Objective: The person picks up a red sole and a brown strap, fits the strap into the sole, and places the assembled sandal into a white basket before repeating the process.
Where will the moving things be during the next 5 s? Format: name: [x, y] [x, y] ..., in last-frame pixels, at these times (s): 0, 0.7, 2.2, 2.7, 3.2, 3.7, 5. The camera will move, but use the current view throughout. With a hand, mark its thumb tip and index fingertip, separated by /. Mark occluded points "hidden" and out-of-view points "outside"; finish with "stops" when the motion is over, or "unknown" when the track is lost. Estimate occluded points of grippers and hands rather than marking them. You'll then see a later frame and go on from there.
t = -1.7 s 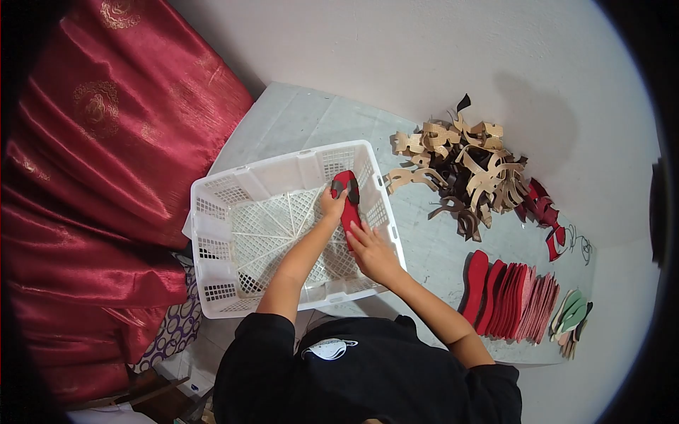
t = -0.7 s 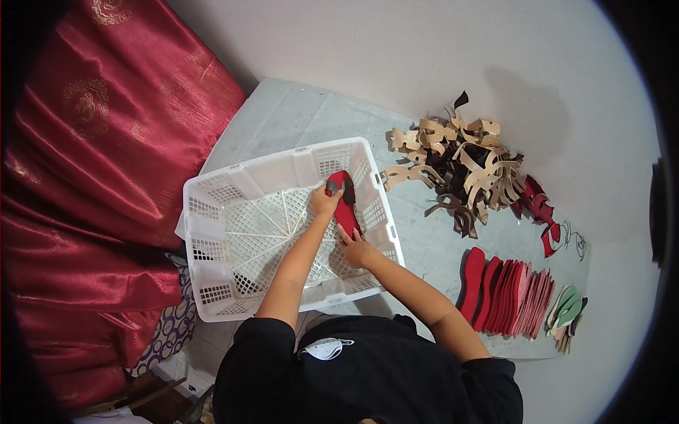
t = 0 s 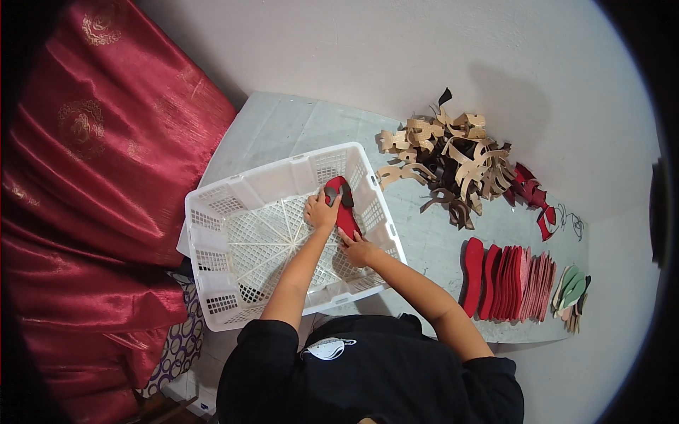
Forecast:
red sole: [472, 277] [472, 277] [472, 277] [473, 274] [477, 270] [444, 252] [427, 258]
dark brown H-shaped strap: [446, 201] [446, 201] [446, 201] [446, 201] [446, 201] [446, 201] [470, 240]
left hand: [341, 197]/[323, 187] [336, 199]/[323, 188] [464, 270]/[467, 252] [460, 290]/[460, 275] [468, 281]/[462, 273] [457, 248]/[454, 255] [441, 254]/[439, 254]
right hand: [349, 256]/[339, 244] [350, 256]/[340, 245] [468, 300]/[473, 294] [465, 302]/[482, 292] [469, 298]/[486, 288] [465, 283]/[472, 268] [488, 236]/[486, 236]

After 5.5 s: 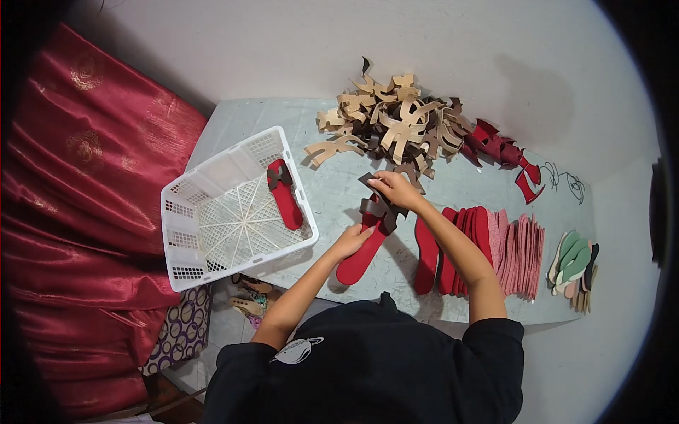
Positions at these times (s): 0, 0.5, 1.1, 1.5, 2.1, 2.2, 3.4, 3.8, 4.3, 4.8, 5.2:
red sole: [364, 243] [360, 252] [353, 239] [362, 239] [355, 236] [352, 236] [356, 238] [360, 239] [361, 240] [362, 239] [369, 242]
dark brown H-shaped strap: [381, 205] [379, 216] [361, 211] [370, 212] [360, 211] [357, 211] [363, 213] [366, 215] [368, 215] [368, 216] [378, 219]
left hand: [373, 228]/[376, 231] [368, 240]/[373, 243] [352, 233]/[359, 236] [358, 235]/[364, 238] [349, 227]/[359, 233] [346, 221]/[361, 225] [352, 214]/[368, 218] [357, 214]/[369, 214] [365, 221]/[369, 214] [365, 219]/[371, 214] [370, 232]/[378, 224]
right hand: [371, 184]/[375, 189] [364, 197]/[368, 198] [410, 219]/[409, 207] [396, 237]/[400, 228] [399, 234]/[401, 233] [399, 236]/[401, 234] [403, 237]/[405, 234] [406, 240]/[407, 237] [407, 242]/[409, 241] [406, 244]/[408, 243] [410, 250]/[410, 248]

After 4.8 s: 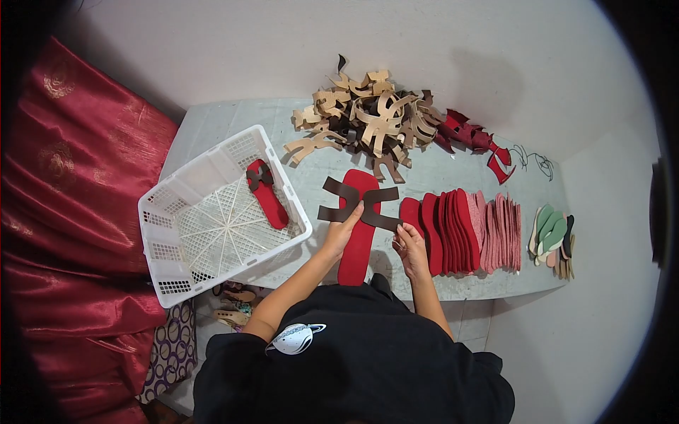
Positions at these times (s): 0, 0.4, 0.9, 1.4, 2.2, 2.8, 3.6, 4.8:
red sole: [358, 228] [364, 230] [364, 229] [363, 229] [353, 222] [348, 240] stops
dark brown H-shaped strap: [359, 206] [368, 208] [366, 204] [363, 205] [361, 213] [360, 233] stops
left hand: [360, 207]/[363, 203] [366, 219]/[370, 212] [365, 216]/[369, 209] [359, 213]/[369, 215] [359, 225]/[365, 206] [359, 241]/[363, 226] stops
right hand: [400, 228]/[402, 227] [403, 234]/[403, 232] [404, 229]/[405, 229] [404, 231]/[405, 231] [407, 242]/[408, 236] [394, 253]/[398, 238] [391, 247]/[386, 243] [381, 238]/[380, 225]

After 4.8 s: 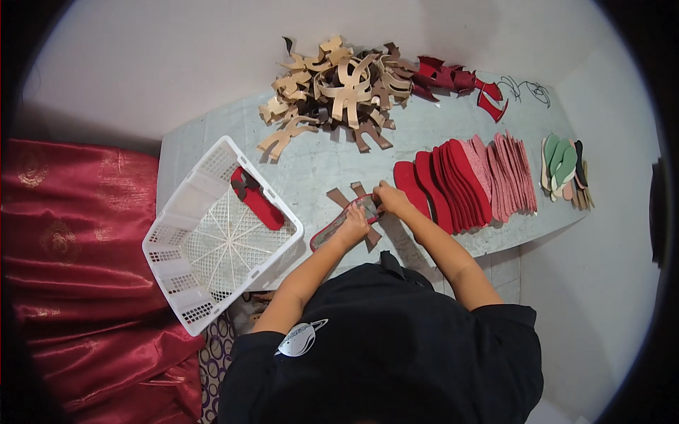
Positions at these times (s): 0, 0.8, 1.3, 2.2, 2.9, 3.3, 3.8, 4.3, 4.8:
left hand: [358, 218]/[360, 205] [360, 220]/[369, 204] [360, 219]/[368, 203] [353, 223]/[362, 199] [361, 191]/[354, 189] [358, 186]/[352, 187] [369, 193]/[365, 192] [366, 200]/[367, 197] [367, 205]/[369, 200]
right hand: [381, 212]/[377, 198] [378, 212]/[392, 189] [373, 210]/[386, 202] [374, 212]/[386, 201] [374, 211]/[382, 197] stops

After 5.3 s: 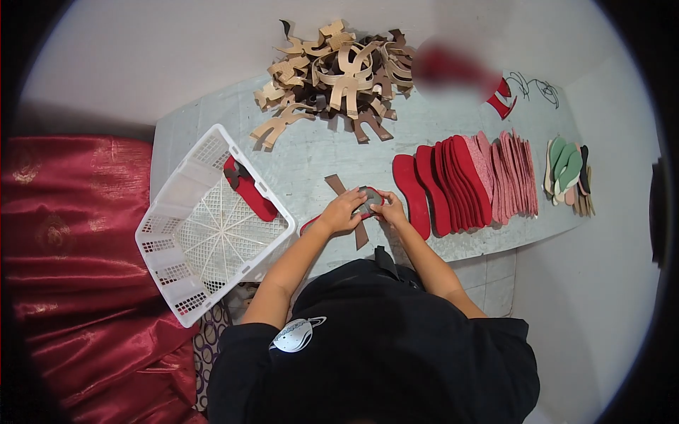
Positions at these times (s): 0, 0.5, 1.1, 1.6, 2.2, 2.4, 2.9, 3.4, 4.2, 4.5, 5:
left hand: [360, 214]/[365, 198] [367, 227]/[366, 201] [363, 233]/[361, 211] [361, 236]/[360, 211] [341, 244]/[343, 215] [342, 244]/[340, 211] [348, 236]/[342, 203] [357, 237]/[348, 203] [358, 235]/[338, 197] unknown
right hand: [370, 207]/[377, 194] [369, 208]/[381, 194] [366, 223]/[366, 195] [365, 222]/[358, 200] [365, 222]/[359, 201] unknown

